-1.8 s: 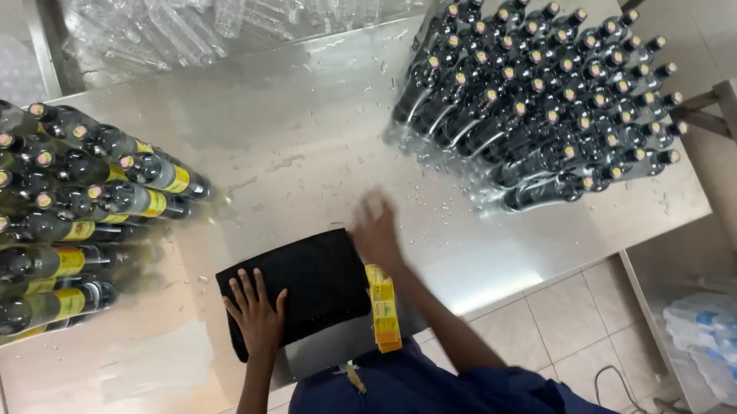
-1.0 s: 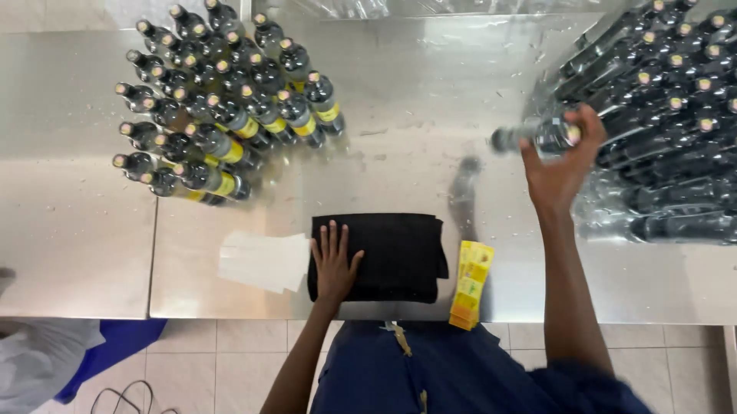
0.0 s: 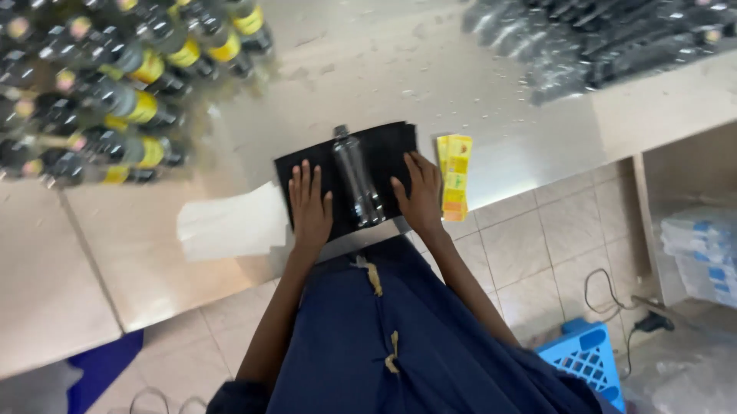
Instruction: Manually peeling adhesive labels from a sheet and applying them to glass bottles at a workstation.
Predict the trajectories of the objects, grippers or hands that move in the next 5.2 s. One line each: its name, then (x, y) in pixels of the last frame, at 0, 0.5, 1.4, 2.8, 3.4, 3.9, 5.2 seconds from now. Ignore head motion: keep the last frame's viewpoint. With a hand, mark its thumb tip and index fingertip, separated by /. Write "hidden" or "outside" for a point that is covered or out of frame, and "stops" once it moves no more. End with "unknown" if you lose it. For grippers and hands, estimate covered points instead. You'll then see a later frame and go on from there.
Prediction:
yellow adhesive label: (456, 177) (451, 173) (405, 182) (371, 195) (387, 186) (361, 225) (365, 190)
white label backing strip: hidden hidden (396, 178) (393, 190) (386, 176) (342, 207) (234, 222)
left hand: (329, 191)/(318, 167) (346, 193)/(338, 167) (397, 177)/(387, 156) (353, 174)/(338, 153) (377, 209)/(375, 182) (316, 214)/(326, 207) (346, 196)/(340, 194)
right hand: (392, 178)/(405, 153) (441, 203)/(443, 197) (397, 190)/(404, 164) (426, 195)/(415, 199) (401, 183)/(398, 184) (361, 208)/(358, 204) (377, 182)/(384, 188)

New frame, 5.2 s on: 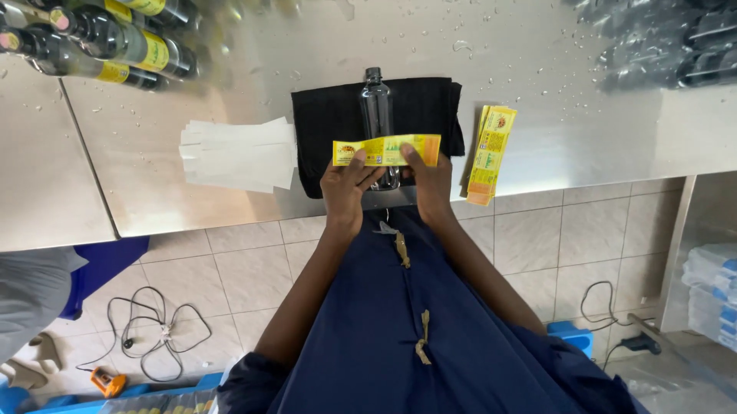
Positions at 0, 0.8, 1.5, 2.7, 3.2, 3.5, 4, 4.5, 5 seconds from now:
clear capped bottle: (379, 127) (379, 127) (379, 127) (379, 127) (379, 127) (379, 127) (383, 134) (382, 133) (417, 125)
yellow adhesive label: (386, 151) (379, 131) (380, 130) (379, 134) (376, 130) (375, 131) (377, 131) (381, 128) (414, 133)
left hand: (363, 153)/(358, 149) (356, 133)/(352, 136) (359, 132)/(354, 136) (358, 133)/(353, 140) (368, 125)/(356, 137) (370, 117)/(354, 129) (377, 116)/(356, 124) (375, 118)/(333, 106) (395, 146)/(388, 115)
right hand: (401, 144)/(407, 153) (391, 123)/(395, 126) (395, 124)/(396, 126) (390, 126)/(395, 131) (384, 127)/(393, 130) (379, 134)/(392, 135) (372, 142)/(392, 132) (374, 167)/(403, 127) (383, 164)/(415, 121)

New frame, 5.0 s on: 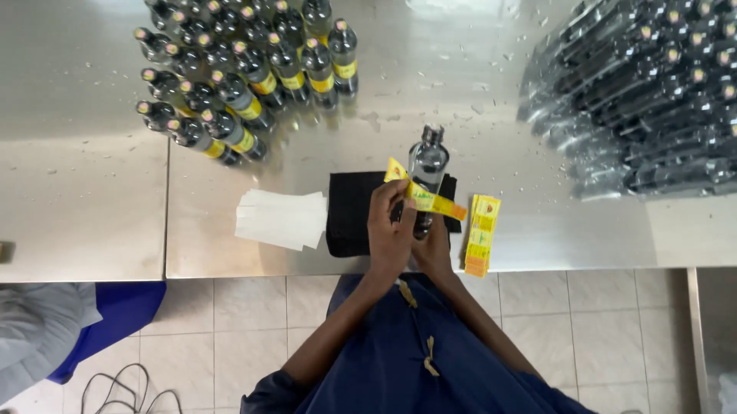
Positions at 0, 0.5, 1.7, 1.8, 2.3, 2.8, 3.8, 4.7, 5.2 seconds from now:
clear capped bottle: (426, 182) (392, 189) (375, 203) (376, 207) (365, 220) (347, 220) (283, 104) (279, 87) (272, 99)
clear capped bottle: hidden hidden hidden hidden hidden hidden hidden (583, 83) (410, 202)
yellow adhesive label: (424, 199) (398, 210) (392, 215) (392, 218) (372, 235) (350, 238) (289, 113) (285, 98) (278, 107)
left hand: (410, 200)/(405, 180) (361, 191)/(382, 165) (389, 185)/(350, 151) (392, 194)/(353, 151) (395, 218)/(358, 157) (375, 219)/(340, 159) (305, 117)/(270, 106) (274, 109)/(270, 106) (347, 206)/(337, 192)
right hand: (399, 225)/(424, 195) (382, 237)/(402, 198) (378, 228)/(391, 189) (376, 230)/(387, 189) (369, 250)/(365, 206) (358, 257)/(362, 226) (510, 191)/(530, 160) (569, 92)/(625, 62) (405, 180)/(425, 171)

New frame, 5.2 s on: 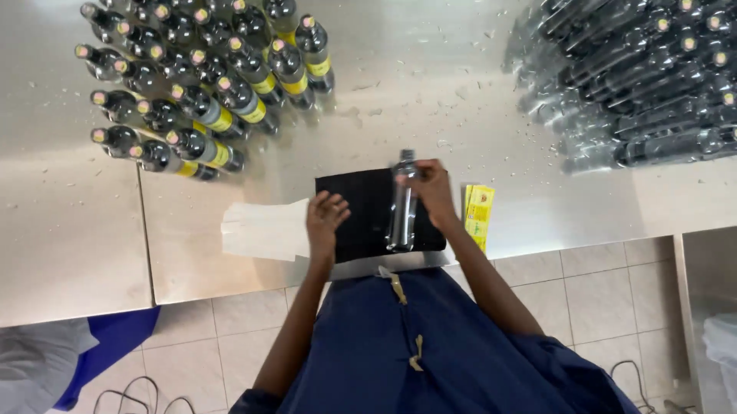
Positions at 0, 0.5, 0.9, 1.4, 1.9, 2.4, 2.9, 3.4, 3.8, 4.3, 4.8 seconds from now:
clear capped bottle: (403, 202) (377, 205) (382, 201) stops
yellow adhesive label: (479, 216) (479, 216) (479, 216) (479, 216) (480, 216) (431, 216) (408, 221) (371, 209) (371, 233) (366, 228) (371, 223)
white label backing strip: hidden hidden hidden hidden hidden (426, 215) (406, 219) (405, 220) (376, 232) (354, 240) (346, 220)
left hand: (337, 207)/(326, 193) (363, 223)/(356, 203) (363, 219)/(352, 192) (358, 225)/(348, 203) (381, 225)/(388, 216) (421, 206)/(414, 192) (401, 217)/(400, 212) (354, 210)/(354, 207) (368, 223)/(359, 204) (358, 243)/(354, 213) (266, 237)/(275, 229)
right hand: (396, 177)/(415, 164) (375, 182)/(387, 170) (401, 185)/(405, 171) (426, 207)/(439, 188) (473, 237)/(474, 229) (432, 222)/(442, 201) (404, 221)/(407, 205) (423, 227)/(425, 230) (380, 220)/(383, 217) (353, 239)/(355, 234) (417, 212)/(415, 208)

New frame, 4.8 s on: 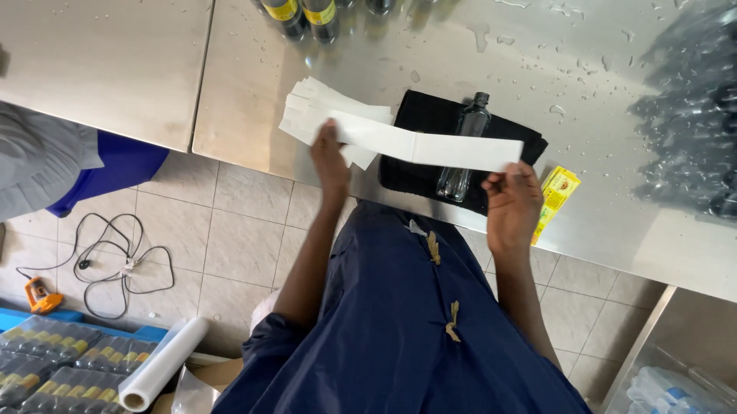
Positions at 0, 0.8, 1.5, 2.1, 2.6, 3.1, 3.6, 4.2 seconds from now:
yellow adhesive label: (471, 160) (469, 156) (472, 148) (472, 145) (470, 146) stops
white label backing strip: (419, 146) (331, 121) stops
left hand: (328, 128)/(337, 124) (447, 167)/(430, 136) (454, 142)/(439, 143) (458, 139)/(441, 144) (455, 140)/(438, 144) stops
right hand: (512, 169)/(513, 164) (462, 192)/(455, 184) (483, 149)/(479, 152) (482, 145)/(478, 146) stops

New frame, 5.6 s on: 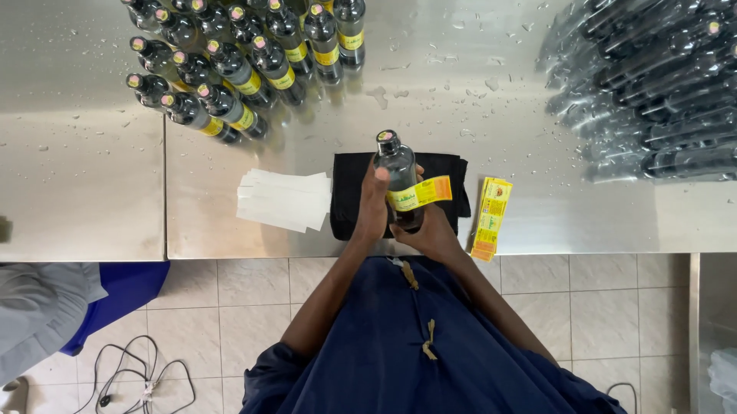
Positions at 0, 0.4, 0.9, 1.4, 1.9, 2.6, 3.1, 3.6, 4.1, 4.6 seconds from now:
clear capped bottle: (400, 182) (384, 191) (376, 198) (359, 210) (349, 182) (311, 69) stops
clear capped bottle: hidden hidden hidden hidden hidden hidden (657, 61) (568, 115) (403, 194) (400, 193)
yellow adhesive label: (415, 195) (401, 195) (394, 208) (371, 225) (342, 151) (315, 80) stops
left hand: (377, 170)/(402, 152) (383, 162)/(353, 134) (385, 178)/(348, 145) (372, 196)/(332, 151) (365, 201)/(316, 146) (330, 236)/(310, 212) (388, 229)/(378, 202) (396, 224)/(373, 194) (372, 211)/(373, 198) (383, 209)/(387, 191)
right hand: (387, 234)/(401, 204) (387, 243)/(407, 201) (380, 219)/(398, 185) (359, 237)/(367, 201) (352, 191)/(352, 167) (344, 113)/(360, 90) (633, 49)/(707, 18) (571, 101)/(633, 94) (388, 161)/(402, 152) (392, 206)/(414, 190)

